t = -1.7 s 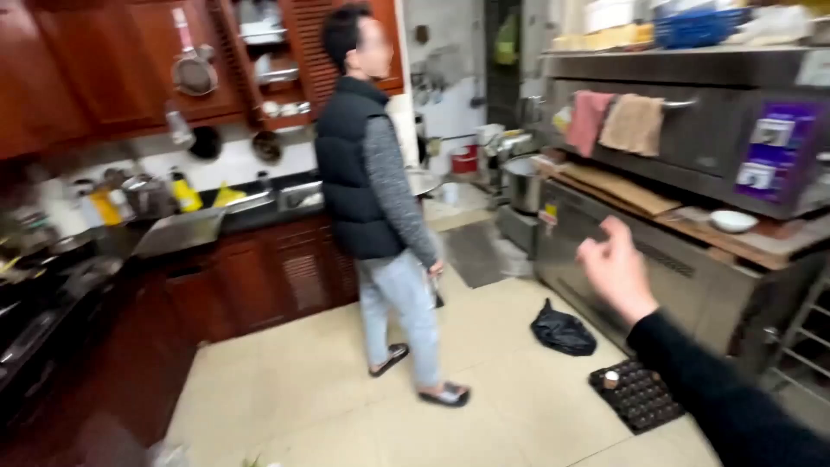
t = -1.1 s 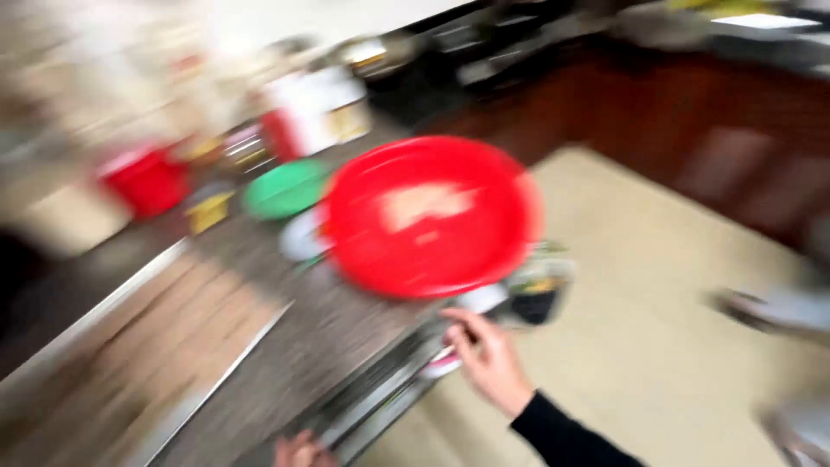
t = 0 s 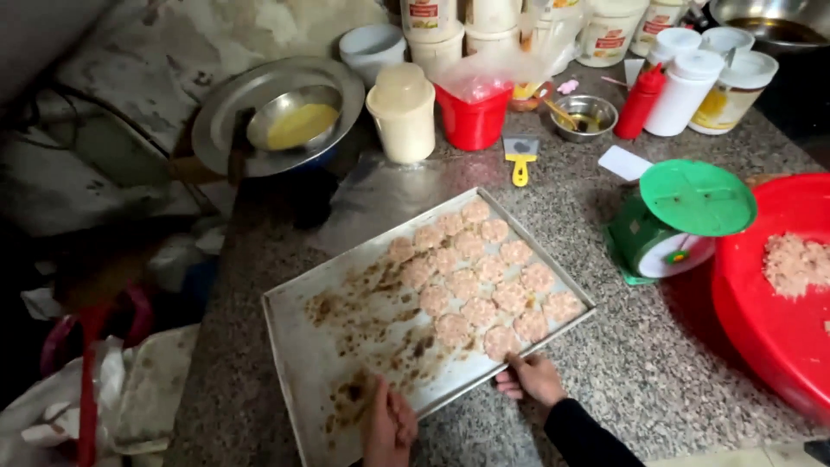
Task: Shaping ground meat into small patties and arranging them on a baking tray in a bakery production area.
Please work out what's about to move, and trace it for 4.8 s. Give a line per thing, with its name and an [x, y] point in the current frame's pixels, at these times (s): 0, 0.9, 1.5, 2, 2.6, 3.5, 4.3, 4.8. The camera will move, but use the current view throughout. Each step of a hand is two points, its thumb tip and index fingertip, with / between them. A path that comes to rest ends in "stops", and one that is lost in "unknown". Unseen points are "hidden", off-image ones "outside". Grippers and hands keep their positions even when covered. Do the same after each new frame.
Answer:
small portion of ground meat: hidden [421, 359] hidden hidden hidden hidden [466, 396] [463, 395]
left hand: [381, 380]/[396, 408] [421, 326]/[431, 355] [470, 398]/[486, 386] [446, 424]/[473, 398] [460, 414]/[484, 393] [453, 424]/[480, 402] [463, 395]/[485, 379] [446, 417]/[472, 394]
right hand: [507, 354]/[500, 372] [495, 400]/[525, 383] [485, 426]/[506, 403] stops

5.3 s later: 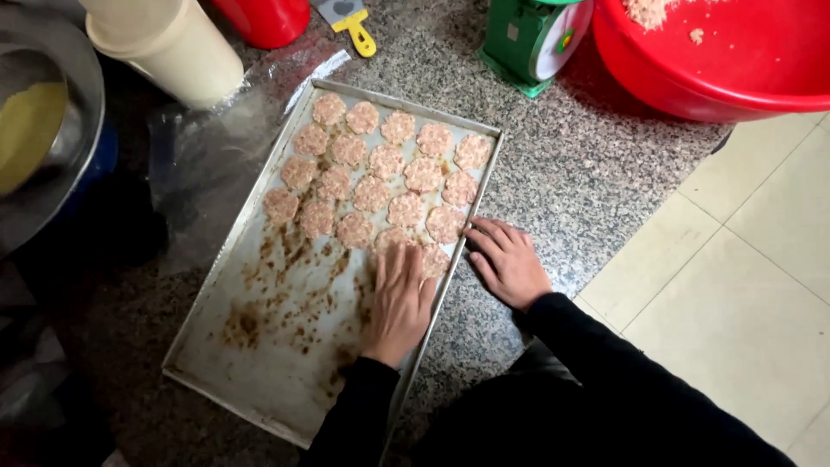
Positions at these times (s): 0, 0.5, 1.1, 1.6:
left hand: [434, 280]/[420, 246] [450, 288]/[443, 251] [458, 289]/[448, 253] [447, 302]/[438, 259]

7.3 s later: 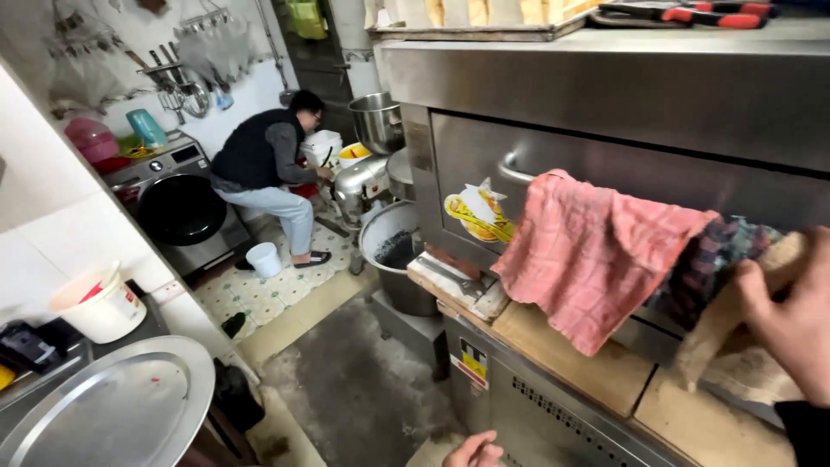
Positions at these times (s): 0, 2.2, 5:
steel oven door: [635, 221] [460, 256] [460, 256]
left hand: [489, 428]/[492, 428] outside unknown

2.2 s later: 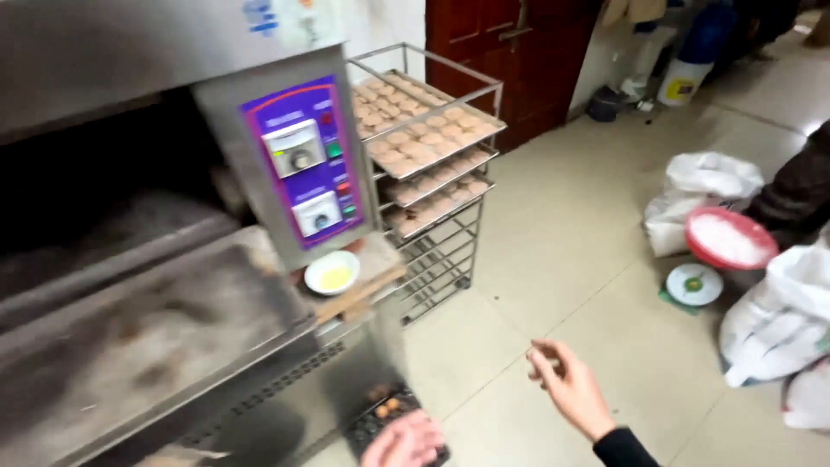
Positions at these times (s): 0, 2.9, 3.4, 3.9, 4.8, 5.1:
baking tray full of meat patties: [415, 119] hidden hidden outside outside outside
left hand: [413, 434]/[423, 420] outside unknown

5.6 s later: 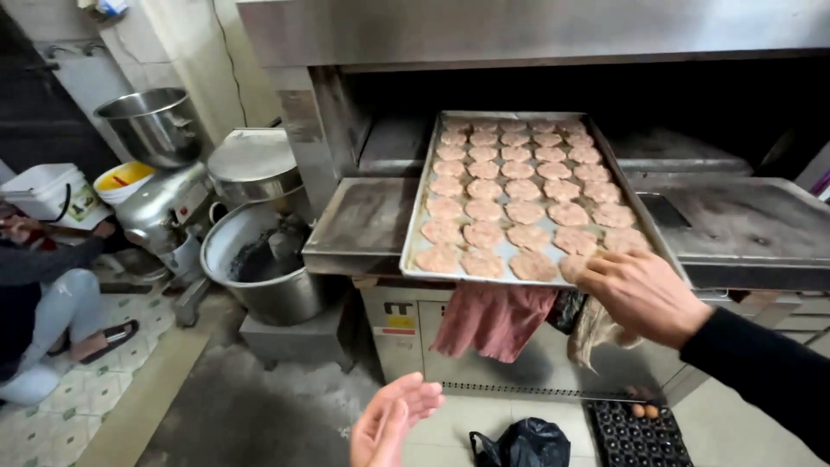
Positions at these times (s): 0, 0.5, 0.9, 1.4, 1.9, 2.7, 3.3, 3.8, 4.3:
baking tray full of meat patties: [525, 192] [516, 151] [486, 127] [476, 132] [451, 124] [448, 123] [438, 118] [482, 101] hidden
left hand: [401, 403]/[419, 379] [389, 346]/[401, 325] [402, 326]/[411, 308] [379, 279]/[393, 263] [345, 293]/[363, 271] [325, 288]/[341, 270] [323, 292]/[340, 273] [531, 301]/[552, 296] outside
right hand: [620, 339]/[577, 276] [597, 217]/[562, 209] [544, 166]/[508, 167] [540, 189]/[516, 176] [503, 171]/[485, 154] [504, 154]/[484, 151] [487, 147]/[487, 147] [674, 192]/[673, 186] outside

